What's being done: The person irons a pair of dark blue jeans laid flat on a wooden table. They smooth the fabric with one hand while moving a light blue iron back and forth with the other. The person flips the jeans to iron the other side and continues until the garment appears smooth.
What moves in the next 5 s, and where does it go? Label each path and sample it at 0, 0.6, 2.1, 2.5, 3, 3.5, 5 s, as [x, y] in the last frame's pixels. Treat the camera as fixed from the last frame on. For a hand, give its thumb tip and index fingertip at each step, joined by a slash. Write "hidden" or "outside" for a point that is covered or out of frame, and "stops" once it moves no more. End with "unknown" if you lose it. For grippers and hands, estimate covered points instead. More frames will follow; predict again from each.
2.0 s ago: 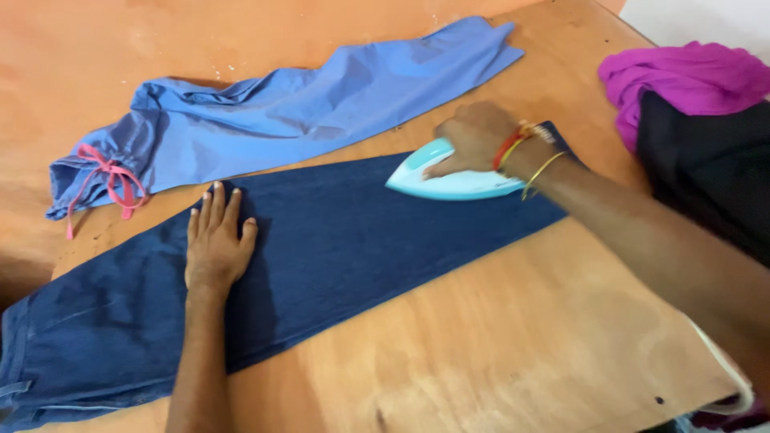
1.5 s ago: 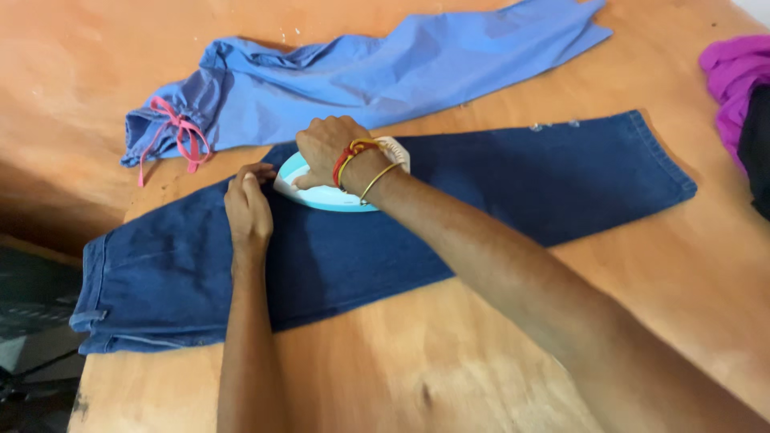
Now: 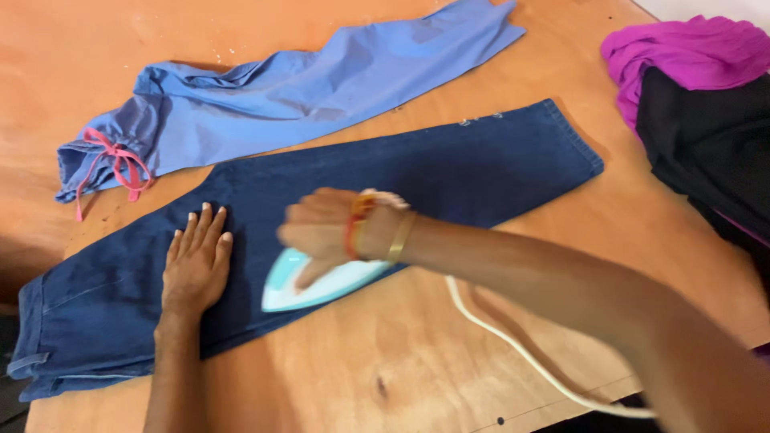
light blue and white iron: [327, 277] [469, 210] [435, 181] [283, 181] [275, 214] [265, 267] [289, 288]
left hand: [226, 236]/[219, 208] [237, 235]/[217, 204] [179, 270]/[143, 238] [181, 268]/[143, 237] [180, 267]/[145, 237] [165, 267]/[136, 240] [161, 268]/[131, 243]
right hand: [304, 288]/[319, 242] [439, 215]/[467, 183] [392, 175]/[427, 148] [240, 173]/[273, 146] [243, 225]/[275, 184] [226, 276]/[251, 232] [261, 302]/[289, 259]

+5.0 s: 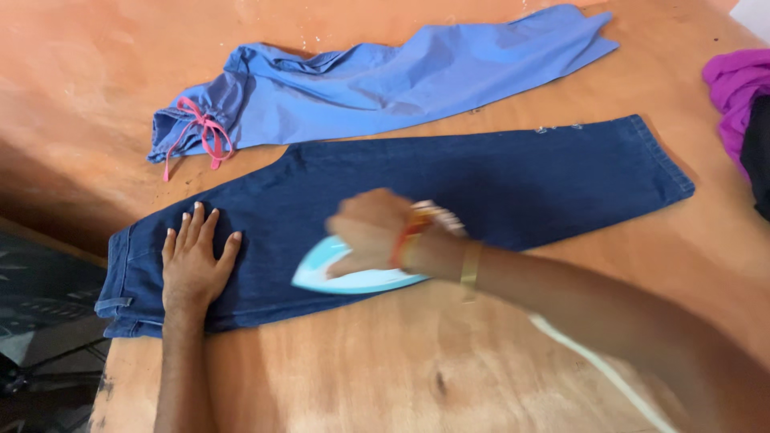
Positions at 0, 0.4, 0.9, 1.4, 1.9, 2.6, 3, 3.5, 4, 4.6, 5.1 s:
light blue and white iron: [361, 269] [330, 295] [592, 180] [399, 181] [484, 165] [368, 197] [384, 228] [563, 161] [334, 285] [672, 161] [737, 68]
left hand: [238, 236]/[213, 210] [234, 241]/[214, 213] [274, 218]/[243, 195] [328, 211]/[296, 179] [322, 208]/[291, 175] [253, 232]/[243, 212] [237, 225]/[240, 207] [251, 225]/[242, 204] [260, 232]/[245, 202] [259, 234]/[248, 216] [264, 230]/[250, 212]
right hand: [335, 278]/[362, 241] [300, 303]/[324, 259] [534, 169]/[565, 143] [360, 182]/[385, 158] [446, 166]/[469, 137] [334, 201]/[356, 170] [360, 232]/[374, 195] [522, 170]/[535, 133] [306, 296]/[320, 253] [617, 135]/[642, 129] [709, 95]/[728, 87]

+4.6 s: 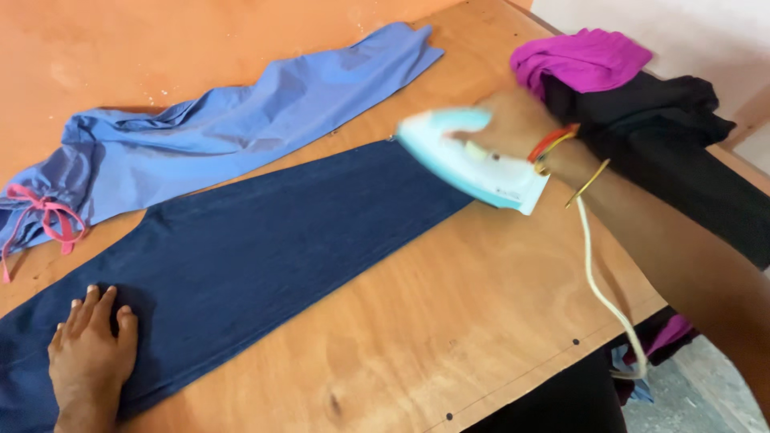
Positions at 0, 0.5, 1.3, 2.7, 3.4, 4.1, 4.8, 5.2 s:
light blue and white iron: [475, 162] [522, 69] [541, 69] stops
dark blue jeans: [241, 267] [241, 267] [241, 267] [274, 270] [285, 292] [309, 276] [290, 297] [289, 302]
left hand: [125, 309]/[108, 291] [130, 302]/[111, 286] [161, 382]/[154, 347] [53, 205]/[48, 191] [155, 284]/[127, 265] [330, 282]/[308, 250] [248, 345]/[211, 340] [222, 322]/[185, 348]
right hand: [449, 139]/[471, 130] [522, 91]/[536, 82] [509, 247]/[488, 222] [473, 63]/[463, 53] [421, 165]/[416, 135] [477, 284]/[465, 226] [465, 223]/[451, 178] [456, 205]/[445, 172]

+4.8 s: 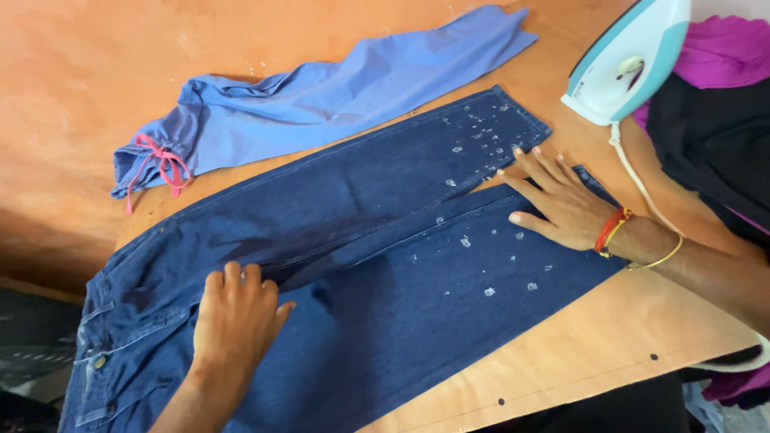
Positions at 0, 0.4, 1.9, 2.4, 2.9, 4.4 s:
dark blue jeans: [331, 271] [330, 276] [336, 278] [334, 281] [331, 278] [332, 287]
left hand: [291, 309]/[259, 299] [270, 285]/[238, 303] [215, 293]/[211, 288] [243, 305]/[223, 306] [208, 290]/[197, 293] [184, 268]/[168, 241]
right hand: [514, 220]/[505, 172] [507, 200]/[499, 165] [507, 199]/[502, 164] [509, 195]/[500, 165] [510, 180]/[519, 168] [468, 158]/[465, 125]

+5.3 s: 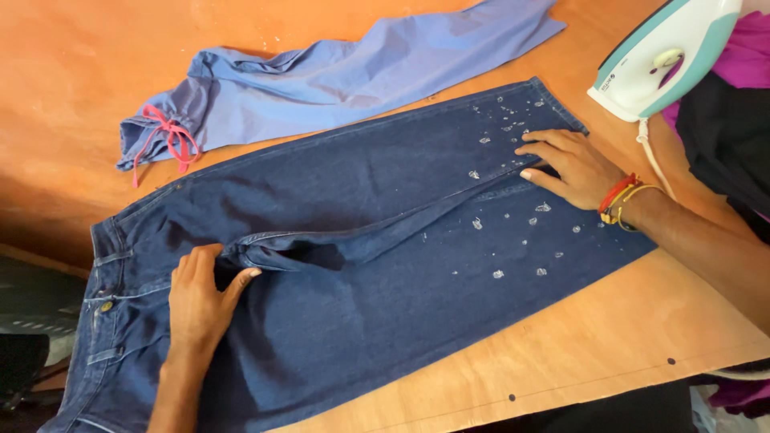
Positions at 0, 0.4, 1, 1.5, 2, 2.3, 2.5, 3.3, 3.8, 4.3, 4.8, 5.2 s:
light blue and white iron: [665, 59] [665, 59] [655, 48] [382, 176] [394, 154] [468, 141] [477, 129] [543, 88] [463, 122] [345, 179] [268, 177] [326, 173]
left hand: [257, 271]/[221, 248] [230, 289]/[162, 255] [180, 228]/[169, 212] [223, 230]/[201, 206] [222, 230]/[202, 206] [222, 230]/[201, 204] [225, 232]/[205, 201] [239, 243]/[207, 200] [227, 230]/[204, 199] [220, 217]/[206, 202] [235, 225]/[192, 187] [238, 225]/[203, 190]
right hand: [526, 176]/[521, 154] [538, 158]/[542, 124] [657, 73]/[669, 55] [372, 171]/[383, 144] [384, 141]/[397, 124] [457, 134]/[462, 104] [468, 118]/[474, 93] [534, 74]/[542, 51] [456, 113]/[463, 93] [338, 168]/[339, 144] [243, 164]/[251, 149] [312, 165]/[321, 145]

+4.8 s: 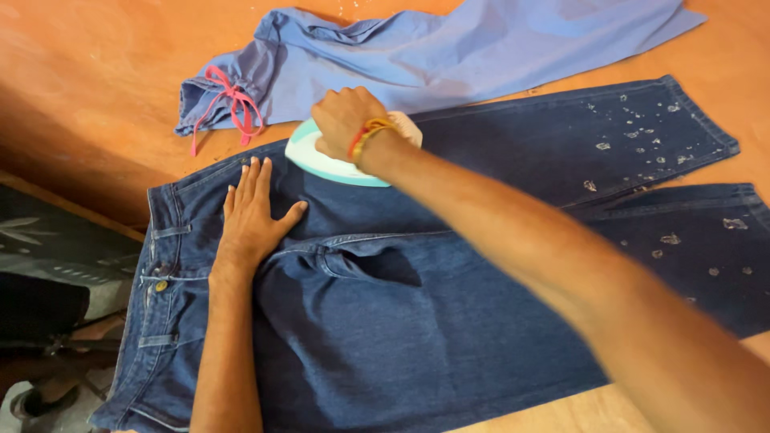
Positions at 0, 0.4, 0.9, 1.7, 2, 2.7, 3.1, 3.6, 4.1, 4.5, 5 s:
light blue and white iron: [343, 158] [408, 160] [565, 133] [536, 160] [589, 124] [345, 153] [589, 111] [444, 143] [366, 183] [613, 125] [404, 185]
left hand: [304, 207]/[262, 160] [306, 207]/[271, 164] [306, 206]/[282, 164] [272, 187]/[268, 169] [288, 194]/[266, 167] [293, 196]/[247, 160] [290, 197]/[254, 160] [292, 189]/[259, 160] [264, 185]/[252, 166] [286, 199]/[258, 166] [273, 190]/[259, 165]
right hand: [320, 141]/[329, 124] [396, 150]/[408, 128] [557, 120]/[558, 89] [530, 153]/[524, 120] [577, 118]/[578, 86] [328, 147]/[334, 123] [581, 99]/[587, 73] [436, 132]/[449, 106] [354, 172]/[360, 146] [599, 114]/[608, 82] [393, 178]/[400, 148]

